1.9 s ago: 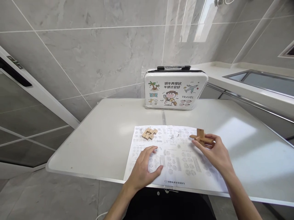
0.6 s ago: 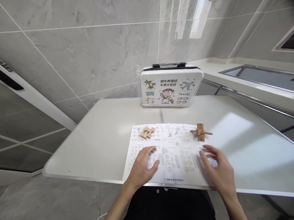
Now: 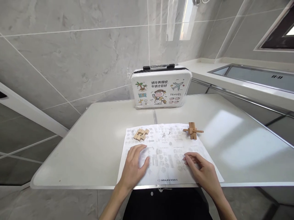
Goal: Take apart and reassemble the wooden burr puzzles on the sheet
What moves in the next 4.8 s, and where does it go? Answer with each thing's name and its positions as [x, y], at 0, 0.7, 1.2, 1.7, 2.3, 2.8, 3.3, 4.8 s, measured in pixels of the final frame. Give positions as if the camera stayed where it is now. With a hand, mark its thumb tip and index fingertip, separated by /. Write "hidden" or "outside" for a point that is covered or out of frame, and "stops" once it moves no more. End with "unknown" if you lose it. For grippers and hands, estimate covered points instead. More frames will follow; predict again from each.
small light wooden burr puzzle: [141, 134] [144, 133] [153, 137] [174, 152] [167, 149] [167, 146] [162, 145] [160, 140]
left hand: [148, 157]/[148, 147] [151, 141]/[151, 128] [162, 145]/[158, 135] [185, 165]/[181, 149] [165, 160]/[165, 141] [166, 158]/[164, 137] [166, 158]/[165, 138] [164, 150]/[161, 134]
right hand: [187, 157]/[185, 157] [187, 156]/[185, 158] [188, 156]/[185, 157] [187, 155]/[185, 157] [171, 159]/[174, 155] [174, 153]/[176, 151] [170, 150]/[166, 143] [162, 152]/[170, 153]

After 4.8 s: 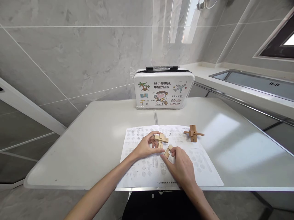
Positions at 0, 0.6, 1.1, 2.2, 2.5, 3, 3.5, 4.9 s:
small light wooden burr puzzle: [161, 141] [162, 144] [163, 147] [164, 148] [163, 148] [176, 131] [180, 127] [181, 125]
left hand: [166, 152]/[163, 135] [168, 154]/[164, 137] [168, 162]/[167, 142] [165, 164]/[170, 141] [165, 162]/[170, 142] [161, 142]/[161, 133] [161, 141]/[161, 135] [162, 142]/[162, 138]
right hand: [163, 153]/[171, 155] [171, 152]/[168, 147] [172, 152]/[168, 146] [169, 151]/[173, 165] [167, 150]/[170, 164] [176, 132]/[177, 135] [179, 127]/[179, 129] [167, 129]/[168, 134]

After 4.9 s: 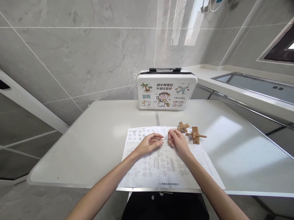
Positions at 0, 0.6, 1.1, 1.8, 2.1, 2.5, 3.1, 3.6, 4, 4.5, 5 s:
right hand: [169, 130]/[170, 135] [162, 138]/[163, 142] [163, 138]/[164, 142] [163, 137]/[165, 142] [163, 137]/[165, 142] [163, 137]/[165, 142] [163, 137]/[165, 142] [163, 137]/[165, 142] [164, 136]/[165, 141] [176, 126]/[176, 134] [192, 127]/[190, 135]

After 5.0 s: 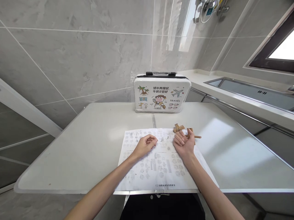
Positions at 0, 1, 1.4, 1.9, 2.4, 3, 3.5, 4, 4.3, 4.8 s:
dark wooden cross burr puzzle: [191, 134] [190, 133] [185, 129] [165, 137] [160, 142] stops
left hand: [160, 140]/[157, 143] [160, 140]/[158, 143] [160, 140]/[158, 143] [161, 145]/[157, 135] [165, 155]/[160, 134] [161, 150]/[156, 134] [161, 152]/[157, 134] [161, 152]/[158, 135] [160, 154]/[159, 136] [163, 154]/[159, 134]
right hand: [188, 129]/[186, 137] [189, 128]/[189, 135] [174, 129]/[173, 134] [164, 143]/[165, 147] [161, 146]/[157, 148] [165, 133]/[162, 136] [161, 137]/[161, 139] stops

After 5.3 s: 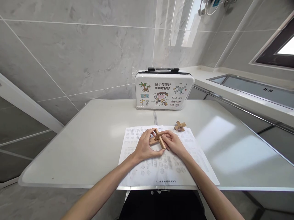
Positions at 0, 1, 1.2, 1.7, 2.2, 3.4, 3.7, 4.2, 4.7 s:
dark wooden cross burr puzzle: [159, 138] [151, 129] [152, 129] [154, 130] [158, 134] [160, 135] [160, 135] [164, 134] [162, 138]
left hand: [164, 149]/[158, 130] [145, 126]/[155, 127] [146, 126]/[156, 128] [149, 128]/[159, 129] [159, 138]/[164, 133] [161, 142]/[163, 136] [162, 142]/[163, 137] [163, 138]/[166, 137] [161, 137]/[160, 138]

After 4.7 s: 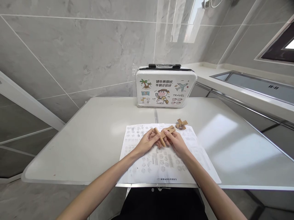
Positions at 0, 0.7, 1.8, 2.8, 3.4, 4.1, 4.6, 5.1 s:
left hand: [161, 135]/[161, 136] [162, 137]/[161, 135] [162, 137]/[160, 134] [161, 137]/[158, 134] [161, 137]/[158, 134] [160, 138]/[157, 134] [159, 138]/[159, 134] [155, 129]/[157, 132]
right hand: [165, 130]/[164, 138] [167, 130]/[165, 137] [167, 130]/[165, 137] [166, 130]/[166, 137] [166, 130]/[166, 139] [166, 131]/[165, 139] [166, 131]/[165, 136] [170, 127]/[170, 135]

